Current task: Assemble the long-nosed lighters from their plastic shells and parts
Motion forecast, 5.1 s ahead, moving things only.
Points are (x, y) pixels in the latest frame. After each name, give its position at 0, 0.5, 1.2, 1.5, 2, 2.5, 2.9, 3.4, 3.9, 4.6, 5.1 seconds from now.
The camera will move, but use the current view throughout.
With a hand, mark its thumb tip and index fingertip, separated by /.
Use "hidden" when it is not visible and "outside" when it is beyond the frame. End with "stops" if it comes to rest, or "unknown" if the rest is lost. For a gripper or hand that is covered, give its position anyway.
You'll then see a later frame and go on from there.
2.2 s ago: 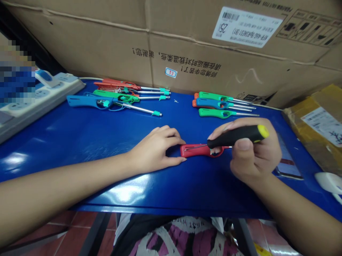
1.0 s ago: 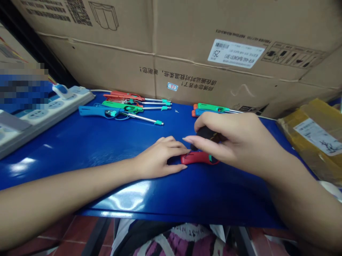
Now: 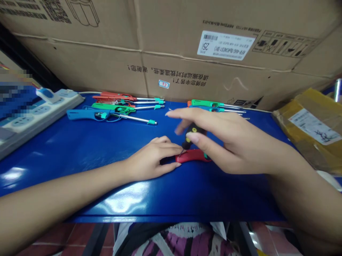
red long-nosed lighter: (197, 156) (196, 155) (196, 155) (195, 156) (188, 156) (191, 157) (192, 157) (190, 156) (182, 158) (188, 157) (181, 159)
black and yellow screwdriver: (190, 138) (194, 134) (191, 130) (188, 136) (189, 136) (193, 137) (193, 136) (191, 143) (192, 144) (195, 138) (187, 140)
right hand: (190, 137)/(166, 121) (183, 141)/(181, 122) (189, 137)/(176, 123) (191, 141)/(172, 126) (186, 141)/(168, 126) (179, 145)/(181, 129) (184, 141)/(182, 131) (190, 150)/(174, 142) (182, 155)/(181, 142) (185, 147)/(182, 138) (178, 147)/(182, 140)

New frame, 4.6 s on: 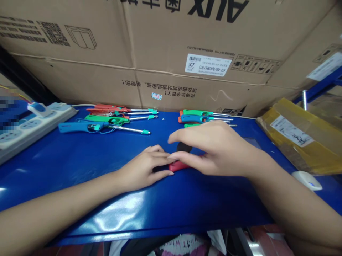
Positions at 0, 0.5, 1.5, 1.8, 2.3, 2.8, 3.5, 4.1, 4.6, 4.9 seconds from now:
red long-nosed lighter: (181, 166) (174, 168) (188, 164) (188, 164) (188, 165) (189, 164) (185, 165) (182, 166) (176, 168) (182, 166)
black and yellow screwdriver: (183, 148) (176, 150) (181, 147) (180, 147) (187, 148) (184, 155) (179, 148) (179, 147) (176, 152) (175, 150)
right hand: (174, 156)/(172, 148) (167, 157)/(172, 149) (181, 152)/(168, 145) (182, 153)/(163, 142) (179, 157)/(175, 149) (181, 146)/(176, 151) (179, 155)/(159, 140) (172, 156)/(169, 143) (170, 161)/(164, 147) (180, 152)/(161, 142)

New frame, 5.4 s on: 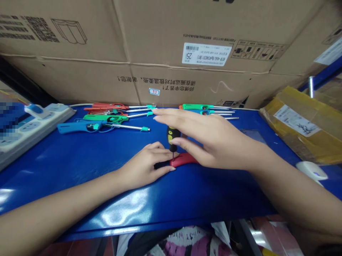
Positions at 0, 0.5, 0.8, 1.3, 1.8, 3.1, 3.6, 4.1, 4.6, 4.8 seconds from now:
red long-nosed lighter: (187, 159) (186, 161) (191, 159) (184, 161) (184, 154) (180, 150) (175, 153) (173, 152) (182, 144) (180, 145)
black and yellow screwdriver: (173, 139) (174, 142) (178, 134) (191, 131) (191, 135) stops
left hand: (175, 169)/(181, 162) (174, 169)/(180, 163) (175, 169)/(182, 159) (164, 174)/(169, 159) (172, 160)/(178, 151) (167, 158)/(171, 149) (169, 160)/(172, 153) (171, 159)/(171, 157) (168, 152)/(170, 142) (170, 150)/(164, 157)
right hand: (177, 140)/(157, 127) (169, 153)/(166, 135) (171, 144)/(173, 129) (195, 131)/(195, 124) (204, 131)/(201, 128) (195, 153)/(195, 151) (192, 152)/(192, 152) (192, 152)/(190, 152) (200, 143)/(198, 142) (198, 147)/(196, 149)

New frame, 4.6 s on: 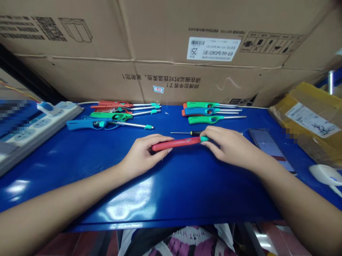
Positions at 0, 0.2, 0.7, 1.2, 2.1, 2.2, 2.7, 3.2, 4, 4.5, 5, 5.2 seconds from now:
red long-nosed lighter: (185, 142) (183, 144) (182, 145) (182, 144) (183, 148) (186, 148) (185, 144) (184, 145) (187, 149) (192, 134) (203, 118) (204, 118)
left hand: (171, 151)/(173, 140) (173, 148)/(166, 155) (164, 133)/(159, 155) (167, 132)/(167, 149) (166, 144)/(170, 153) (168, 146)/(171, 152) (171, 149)/(172, 138) (172, 152)/(173, 141) (134, 108)/(134, 104) unknown
right hand: (204, 142)/(201, 141) (202, 146)/(200, 148) (196, 150)/(199, 148) (194, 148)/(196, 147) (192, 152)/(199, 152) (194, 151)/(200, 153) (195, 151)/(192, 146) (189, 155)/(186, 146) (190, 157)/(188, 148) (196, 141)/(194, 131) (206, 122)/(205, 115) (206, 121)/(204, 115)

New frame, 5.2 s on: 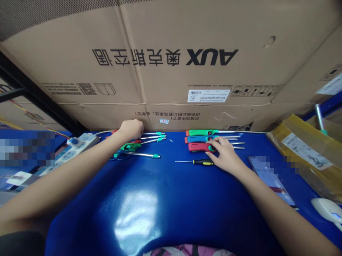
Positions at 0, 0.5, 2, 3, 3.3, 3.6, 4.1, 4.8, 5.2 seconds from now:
red long-nosed lighter: (205, 147) (205, 147) (211, 155) stops
red lighter cover shell half: hidden hidden (187, 172) (184, 184) (180, 170) (177, 165) (179, 169) (178, 167) (177, 161)
red lighter base shell half: hidden hidden (185, 193) (189, 185) (185, 187) stops
metal lighter nozzle with wired igniter: (153, 134) (154, 129) (174, 148) (198, 170) (205, 178) (205, 179) (207, 178) (207, 179) (200, 178)
teal lighter trigger: hidden hidden (188, 169) (185, 182) (195, 183) stops
left hand: (143, 134)/(142, 129) (140, 131)/(142, 130) (182, 161)/(183, 161) (182, 193)/(190, 170) (184, 176)/(184, 167) (179, 170)/(179, 164) (177, 175)/(178, 163) (170, 164)/(175, 161) (181, 181)/(185, 173)
right hand: (207, 151)/(206, 144) (207, 150)/(205, 143) (181, 192)/(180, 183) (200, 171)/(194, 171) (209, 176)/(206, 179) (203, 181)/(208, 183) (205, 176)/(199, 169) (201, 182)/(199, 173) (198, 177)/(198, 182)

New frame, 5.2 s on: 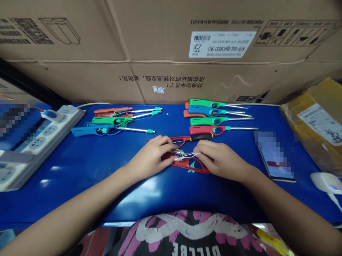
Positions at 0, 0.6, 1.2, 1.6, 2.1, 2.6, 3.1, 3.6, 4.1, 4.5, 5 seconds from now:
red lighter cover shell half: (176, 140) (176, 140) (176, 140) (176, 140) (176, 140) (171, 137) (165, 139) (162, 144) (169, 148) (180, 147) (182, 149)
red lighter base shell half: (184, 165) (180, 170) (184, 164) (185, 165) (182, 173) stops
metal lighter nozzle with wired igniter: (198, 154) (213, 154) (219, 152) (217, 158) (214, 149) (219, 149) (215, 143) (215, 143) (214, 153) (210, 155) (208, 155)
clear lighter fuel tank: (177, 151) (181, 158) (176, 154) (179, 152) (175, 152) (175, 152) (175, 152) (175, 152) (175, 152) (175, 152) (176, 157)
teal lighter trigger: (192, 165) (192, 165) (192, 165) (192, 165) (192, 165) (197, 166) (202, 164) stops
left hand: (176, 157)/(182, 149) (181, 162)/(185, 155) (177, 157)/(180, 149) (182, 172)/(183, 158) (170, 179)/(172, 170) (167, 152)/(172, 147) (155, 148)/(159, 140) (149, 146)/(150, 147) (155, 144)/(154, 146) (167, 143)/(168, 140) (173, 157)/(174, 155)
right hand: (196, 153)/(196, 158) (191, 161)/(191, 164) (196, 157)/(196, 153) (208, 171)/(210, 162) (204, 149)/(206, 151) (199, 160)/(197, 161) (215, 151)/(211, 149) (215, 145)/(213, 143) (208, 154)/(208, 154) (208, 145)/(201, 139) (201, 157)/(195, 155)

